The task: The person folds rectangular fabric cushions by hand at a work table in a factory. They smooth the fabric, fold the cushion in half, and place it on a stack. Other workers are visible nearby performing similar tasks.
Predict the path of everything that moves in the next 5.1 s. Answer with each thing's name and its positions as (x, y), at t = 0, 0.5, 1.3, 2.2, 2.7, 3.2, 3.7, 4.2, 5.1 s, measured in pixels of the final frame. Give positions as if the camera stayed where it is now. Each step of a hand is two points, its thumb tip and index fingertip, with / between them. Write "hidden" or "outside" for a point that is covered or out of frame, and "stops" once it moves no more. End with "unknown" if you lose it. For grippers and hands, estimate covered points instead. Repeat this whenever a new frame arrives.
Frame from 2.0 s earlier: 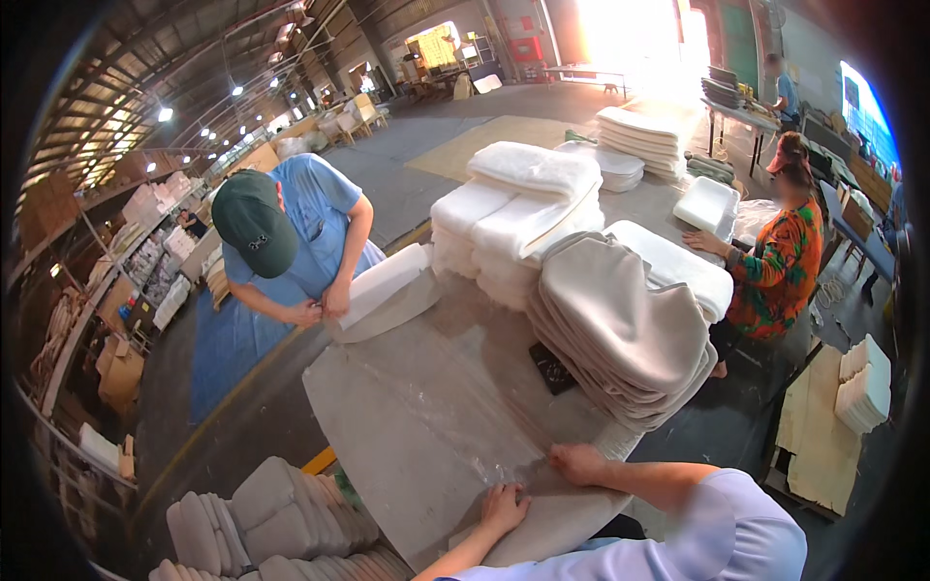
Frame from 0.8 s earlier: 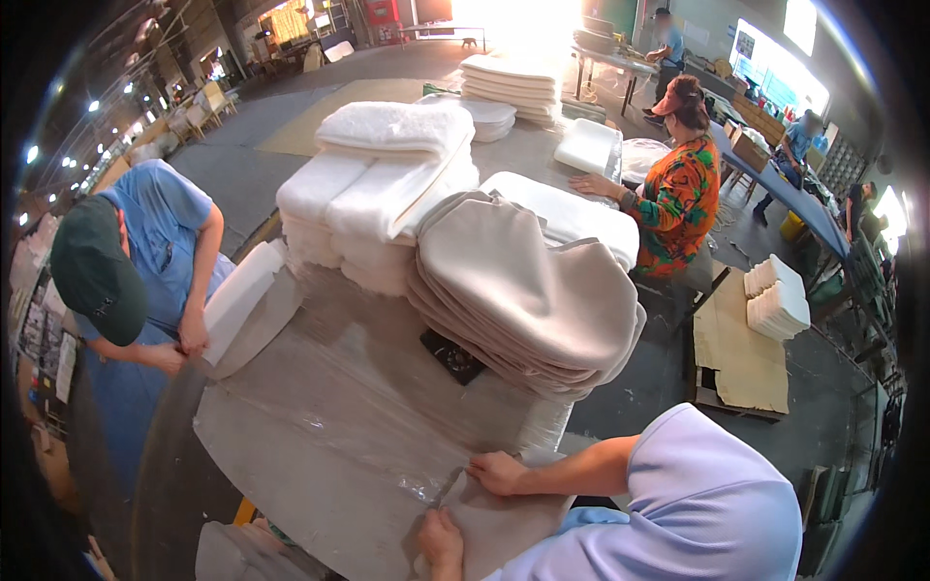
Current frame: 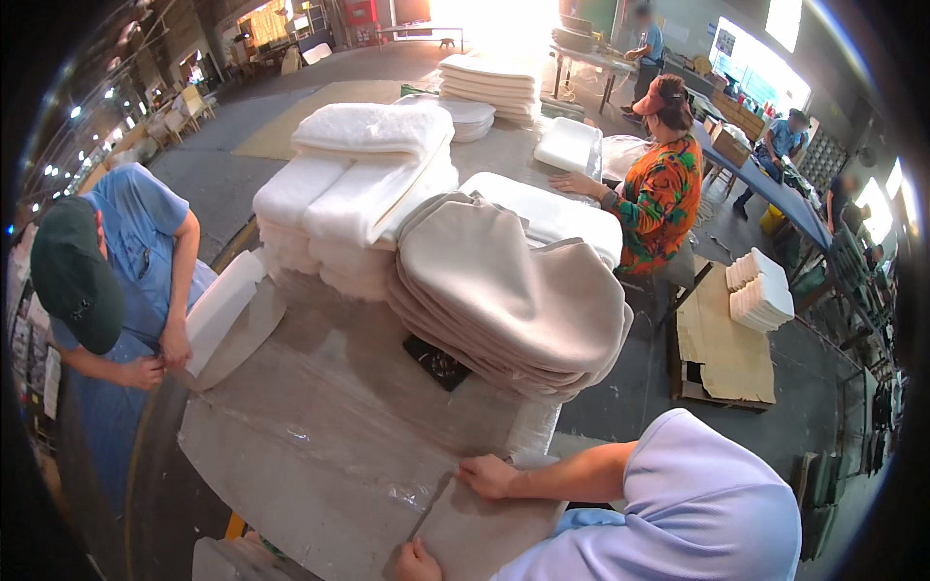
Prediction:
grey fabric-covered cushion: (482, 530) (485, 530) (477, 521) (464, 520) (473, 517) (480, 511) (481, 516) (484, 517) (469, 529)
left hand: (419, 538)/(416, 546) (415, 553)/(411, 557) (407, 566)/(404, 563) (394, 578)/(404, 569) (418, 547)/(389, 532) (457, 501)/(436, 506) (435, 500)/(428, 504) (432, 521)/(418, 520) (427, 548)/(417, 539)
right hand: (457, 475)/(463, 479) (458, 474)/(466, 478) (520, 424)/(504, 452) (508, 429)/(494, 437) (477, 467)/(486, 456) (467, 473)/(464, 460) (449, 486)/(435, 480) (461, 486)/(452, 481) (470, 522)/(465, 514)

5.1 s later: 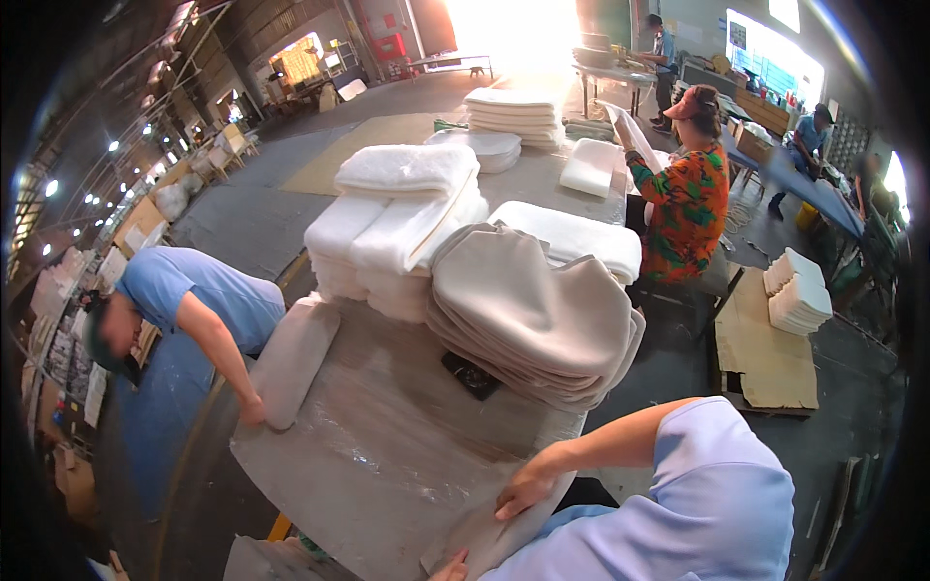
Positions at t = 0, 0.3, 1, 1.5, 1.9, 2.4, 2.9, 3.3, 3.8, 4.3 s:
grey fabric-covered cushion: (497, 530) (519, 511) (453, 505) (454, 493) (453, 490) (506, 519) (516, 506) (461, 451) (496, 518) (495, 522)
left hand: (456, 546)/(449, 539) (454, 555)/(459, 548) (347, 571)/(363, 549) (349, 550)/(365, 529) (349, 545)/(366, 525) outside/(440, 574) (489, 502)/(474, 486) (403, 439)/(423, 431) (373, 504)/(428, 515) (463, 520)/(453, 517)
right hand: (495, 519)/(494, 515) (514, 471)/(515, 480) (530, 382)/(501, 421) (525, 392)/(506, 420) (522, 393)/(508, 419) (557, 419)/(552, 431) (563, 462)/(565, 452) (497, 441)/(500, 373) (557, 522)/(517, 508) (519, 538)/(491, 533)

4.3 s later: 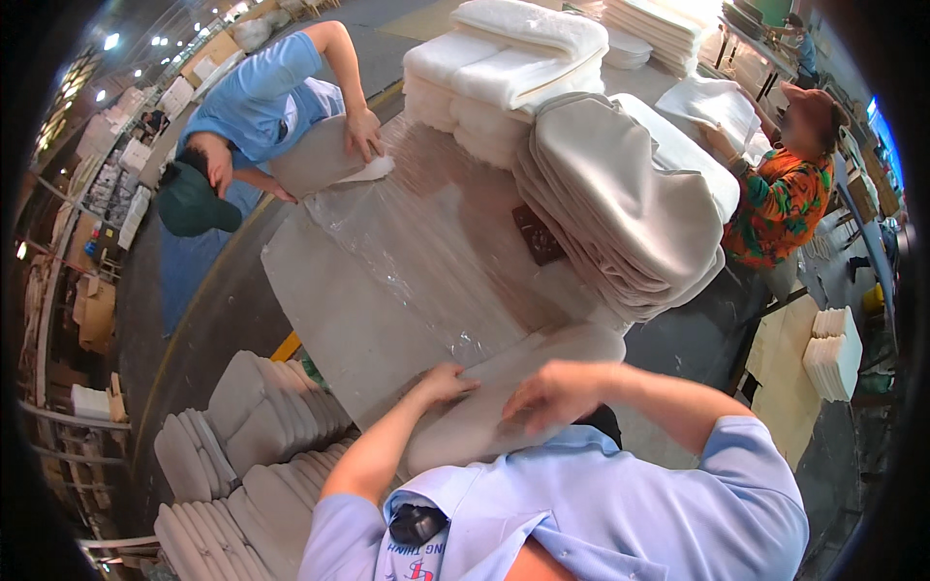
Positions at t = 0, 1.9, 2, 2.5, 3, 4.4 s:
grey fabric-covered cushion: (509, 395) (530, 413) (529, 412) (535, 418) (494, 325) (504, 328)
left hand: (477, 382)/(467, 376) (430, 431)/(436, 454) (429, 427)/(436, 451) (427, 420)/(438, 440) (359, 276)/(385, 281) (436, 234)/(438, 236)
right hand: (531, 419)/(506, 403) (602, 339)/(621, 344) (600, 337)/(620, 346) (597, 332)/(608, 346) (615, 346)/(616, 342) (453, 231)/(445, 217)

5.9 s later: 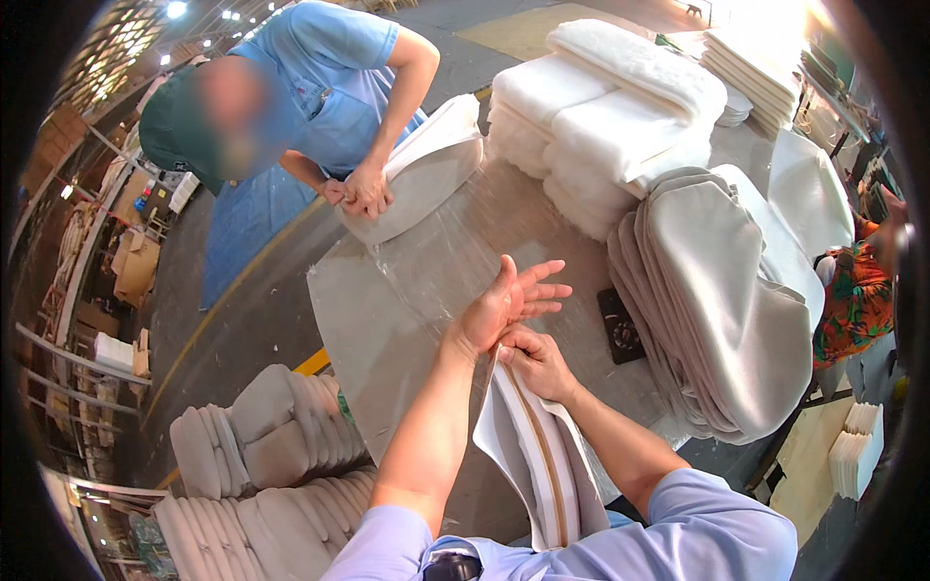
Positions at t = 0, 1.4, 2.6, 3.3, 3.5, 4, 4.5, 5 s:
grey fabric-covered cushion: (538, 450) (552, 417) (560, 422) (554, 437) (553, 436) (534, 414) (522, 436) (572, 438)
left hand: (499, 248)/(559, 265) (494, 272)/(521, 279) (494, 266)/(536, 266) (561, 241)/(595, 269) (490, 235)/(531, 227) (434, 303)/(446, 319) (444, 514)/(417, 467) (538, 536)/(520, 485)
right hand: (497, 351)/(499, 355) (523, 289)/(513, 269) (518, 304)/(511, 302) (519, 334)/(522, 336) (520, 331)/(522, 334) (650, 413)/(649, 377) (645, 364)/(618, 362) (661, 301)/(637, 293)

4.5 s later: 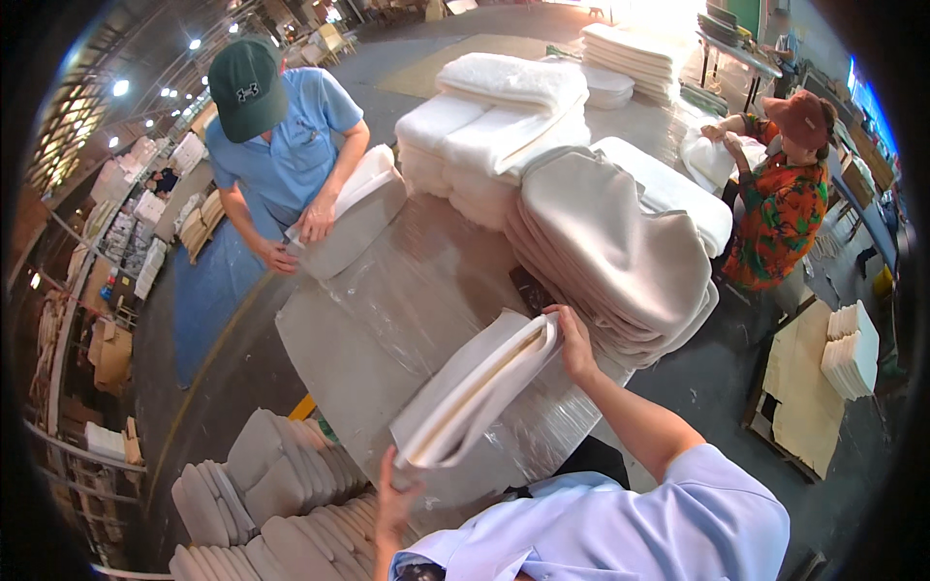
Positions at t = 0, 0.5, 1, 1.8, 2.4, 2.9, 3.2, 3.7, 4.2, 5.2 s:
grey fabric-covered cushion: (474, 392) (513, 380) (510, 389) (526, 391) (531, 388) (525, 380) (514, 377) (516, 374) (512, 379) (547, 360)
left hand: (426, 483)/(395, 445) (509, 479)/(480, 432) (501, 313)/(483, 278) (523, 277)/(522, 267) (525, 278)/(522, 278) (514, 283)/(512, 284) (505, 286)/(501, 286) (503, 285)/(500, 286) (496, 341)/(479, 333) (544, 370)/(514, 340)
right hand: (563, 306)/(544, 314) (559, 250)/(543, 253) (537, 306)/(531, 285) (525, 265)/(527, 264) (528, 291)/(532, 305) (569, 257)/(542, 277) (519, 250)/(502, 281) (513, 257)/(506, 290) (534, 262)/(518, 282) (544, 256)/(532, 254)

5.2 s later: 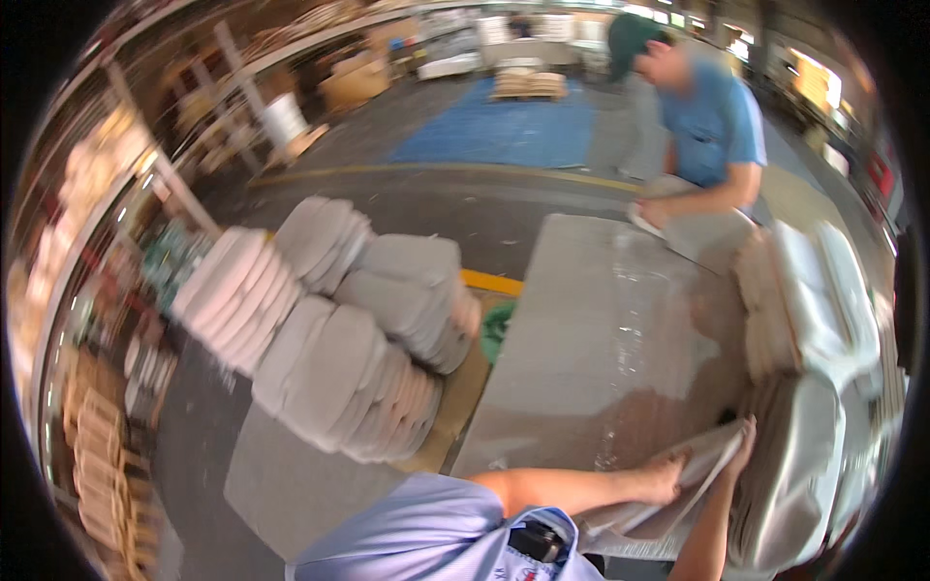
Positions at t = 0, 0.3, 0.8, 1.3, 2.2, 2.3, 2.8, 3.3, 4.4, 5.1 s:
grey fabric-covered cushion: (676, 482) (671, 470) (692, 434) (655, 442) (517, 460) (542, 476) (582, 522) (586, 519) (597, 510) (595, 503)
left hand: (674, 488)/(684, 447) (664, 476)/(668, 451) (640, 464)/(664, 398) (637, 480)/(640, 407) (411, 465)/(419, 425) (431, 477)/(442, 441) (495, 468)/(510, 467) (600, 479)/(596, 464) (588, 458)/(574, 460) (575, 398)/(578, 445)
right hand: (753, 423)/(747, 410) (765, 403)/(743, 392) (796, 386)/(768, 384) (742, 399)/(700, 398) (655, 448)/(627, 461) (687, 469)/(658, 485) (679, 531)/(661, 544) (666, 489)/(659, 491) (684, 534)/(672, 533) (628, 557)/(647, 517)

